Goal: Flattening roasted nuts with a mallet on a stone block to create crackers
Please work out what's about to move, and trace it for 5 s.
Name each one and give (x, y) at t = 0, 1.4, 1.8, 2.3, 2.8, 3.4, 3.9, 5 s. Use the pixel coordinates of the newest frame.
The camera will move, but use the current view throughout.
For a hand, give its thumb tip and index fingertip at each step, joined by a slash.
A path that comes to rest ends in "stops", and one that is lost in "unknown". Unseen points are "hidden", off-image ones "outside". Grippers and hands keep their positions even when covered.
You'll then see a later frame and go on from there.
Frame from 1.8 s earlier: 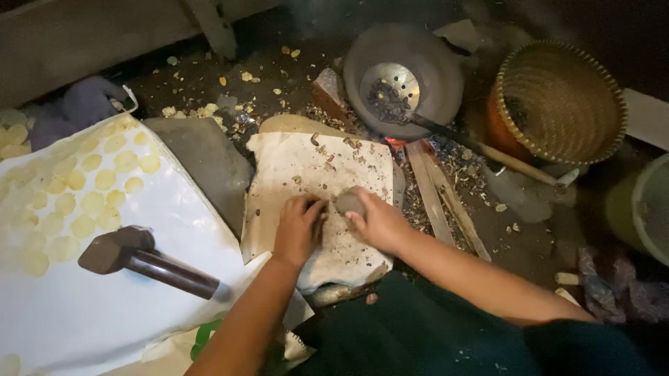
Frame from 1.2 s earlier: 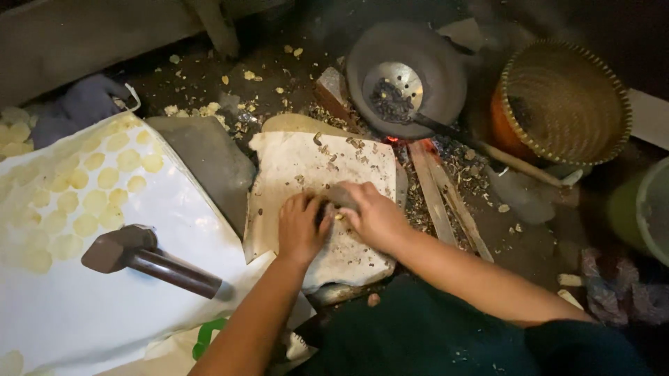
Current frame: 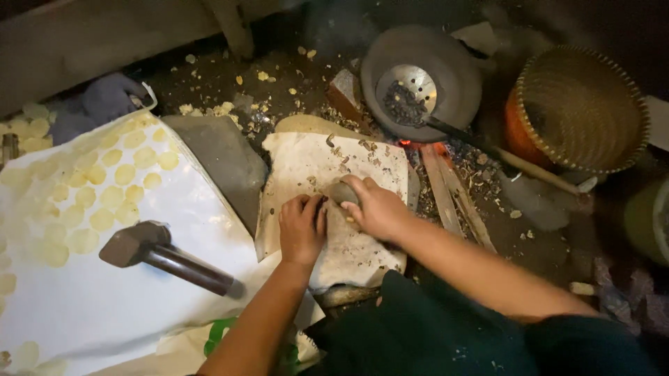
round grey stone: (344, 193) (343, 189) (344, 191) (334, 188) (333, 187) (331, 192) (313, 194) (346, 165)
left hand: (325, 210)/(322, 197) (320, 210)/(319, 204) (329, 208)/(324, 201) (313, 211)/(313, 202) (326, 213)/(299, 191) (340, 230)/(299, 193) stops
right hand: (350, 206)/(345, 179) (345, 203)/(342, 180) (347, 207)/(347, 184) (338, 199)/(339, 178) (337, 199)/(339, 179) (334, 207)/(339, 189) (320, 211)/(311, 187) (331, 218)/(329, 207)

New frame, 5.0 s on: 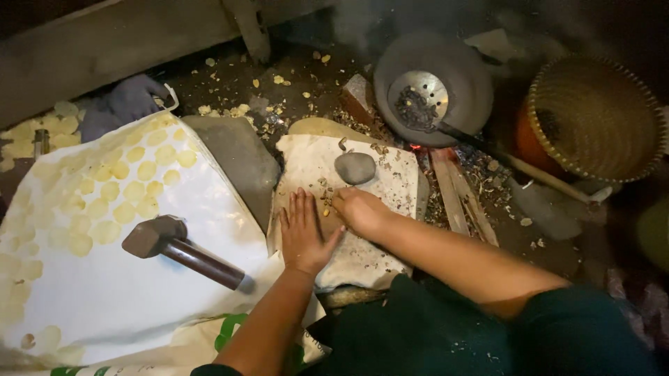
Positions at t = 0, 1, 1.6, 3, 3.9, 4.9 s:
dark brown mallet: (182, 250) (182, 250) (182, 250) (196, 245) (152, 226) (132, 242)
pale peeled nut kernels: (326, 211) (326, 211) (354, 216) hidden hidden hidden
left hand: (347, 230)/(311, 194) (329, 213)/(333, 204) (344, 227)/(350, 218) (139, 241)/(136, 231) (115, 253)/(107, 248) (81, 269)/(84, 263)
right hand: (340, 218)/(338, 208) (354, 215)/(352, 208) (360, 224)/(356, 216) (198, 264)/(216, 238) (156, 241)/(178, 221) (140, 258)/(163, 237)

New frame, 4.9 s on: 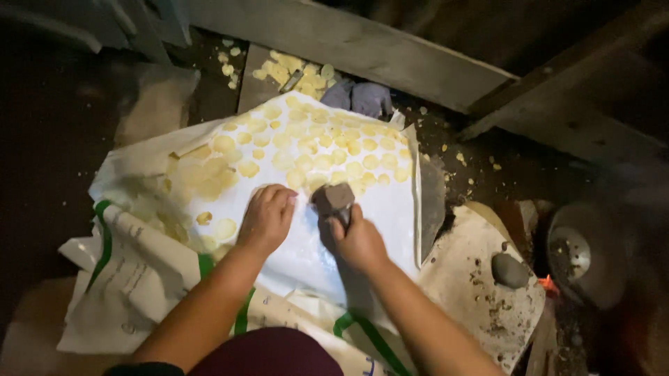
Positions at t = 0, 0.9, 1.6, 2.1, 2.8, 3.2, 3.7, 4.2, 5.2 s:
dark brown mallet: (338, 207) (334, 201) (321, 190) (318, 186) (302, 204) (302, 184) (295, 141) (278, 160) (273, 185)
left hand: (294, 200)/(296, 196) (296, 205)/(294, 199) (279, 193)/(274, 191) (265, 196)/(268, 190) (265, 210)/(253, 192) (253, 207)/(255, 197) (265, 189)/(250, 155) (244, 208)/(241, 195) (233, 203)/(222, 177)
right hand: (333, 223)/(351, 217) (331, 215)/(347, 212) (316, 209)/(334, 206) (313, 207)/(332, 201) (301, 224)/(319, 219) (297, 205)/(317, 192) (281, 166)/(304, 166) (273, 182)/(296, 178) (270, 208)/(293, 203)

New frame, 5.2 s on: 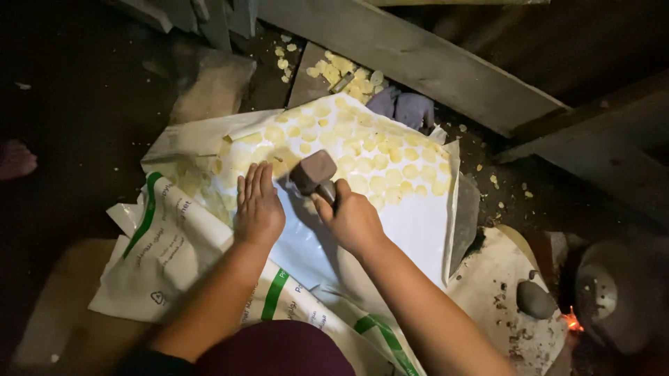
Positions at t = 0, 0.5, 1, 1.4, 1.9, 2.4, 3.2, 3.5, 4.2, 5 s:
dark brown mallet: (318, 180) (314, 188) (385, 239) (401, 249) stops
long-handled slotted metal ladle: (599, 297) (599, 297) (599, 297) (599, 297) (619, 363) (643, 374) outside outside outside outside
left hand: (275, 192)/(269, 166) (274, 191)/(269, 167) (292, 173)/(278, 148) (267, 177)/(263, 153) (479, 334)/(525, 340) (493, 332)/(491, 295) (493, 332)/(497, 298) stops
right hand: (314, 201)/(335, 200) (315, 209)/(332, 202) (375, 255)/(390, 253) (409, 284)/(421, 265) outside outside outside outside outside outside

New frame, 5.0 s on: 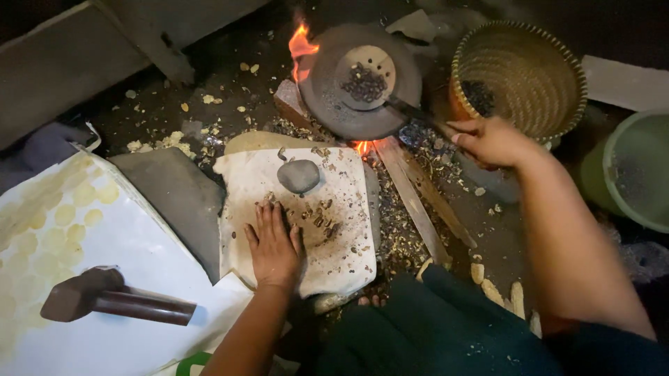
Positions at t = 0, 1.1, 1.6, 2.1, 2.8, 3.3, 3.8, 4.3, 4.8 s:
round grey stone: (299, 175) (299, 175) (299, 175) (299, 175) (299, 175) (299, 175) (299, 175) (304, 176) (311, 222)
long-handled slotted metal ladle: (412, 112) (399, 117) (403, 119) (412, 126) (395, 127) stops
right hand: (455, 145)/(450, 133) (438, 135)/(429, 127) (435, 137)/(427, 128) (445, 147)/(437, 136) (339, 98)/(361, 87) (359, 96)/(361, 91) (306, 220)/(295, 213) (306, 188)/(299, 166) (320, 230)/(308, 206)

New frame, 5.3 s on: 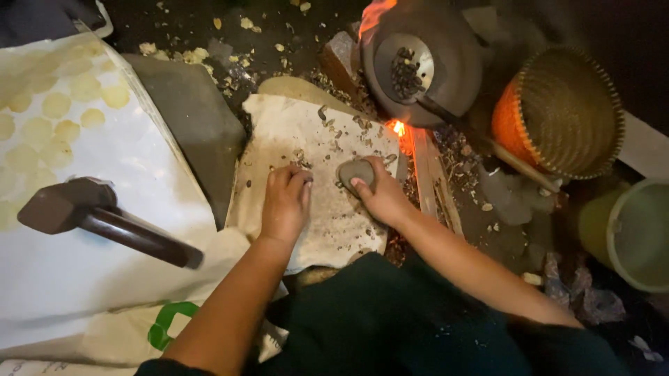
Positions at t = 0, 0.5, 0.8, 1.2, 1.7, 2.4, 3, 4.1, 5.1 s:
round grey stone: (356, 175) (347, 186) (330, 184) (333, 175) (325, 183) (326, 172) (325, 172) (325, 178) (317, 176)
left hand: (310, 185)/(312, 177) (327, 188)/(322, 180) (310, 188)/(308, 174) (305, 186)/(302, 180) (298, 192)/(297, 175) (318, 192)/(309, 180) (296, 185)/(294, 178) (307, 188)/(301, 178) (298, 184)/(295, 172)
right hand: (351, 181)/(360, 161) (351, 198)/(350, 170) (336, 196)/(330, 169) (335, 190)/(336, 163) (331, 197)/(326, 170) (331, 191)/(331, 160) (330, 187)/(329, 161) (333, 195)/(327, 164) (324, 192)/(317, 163)

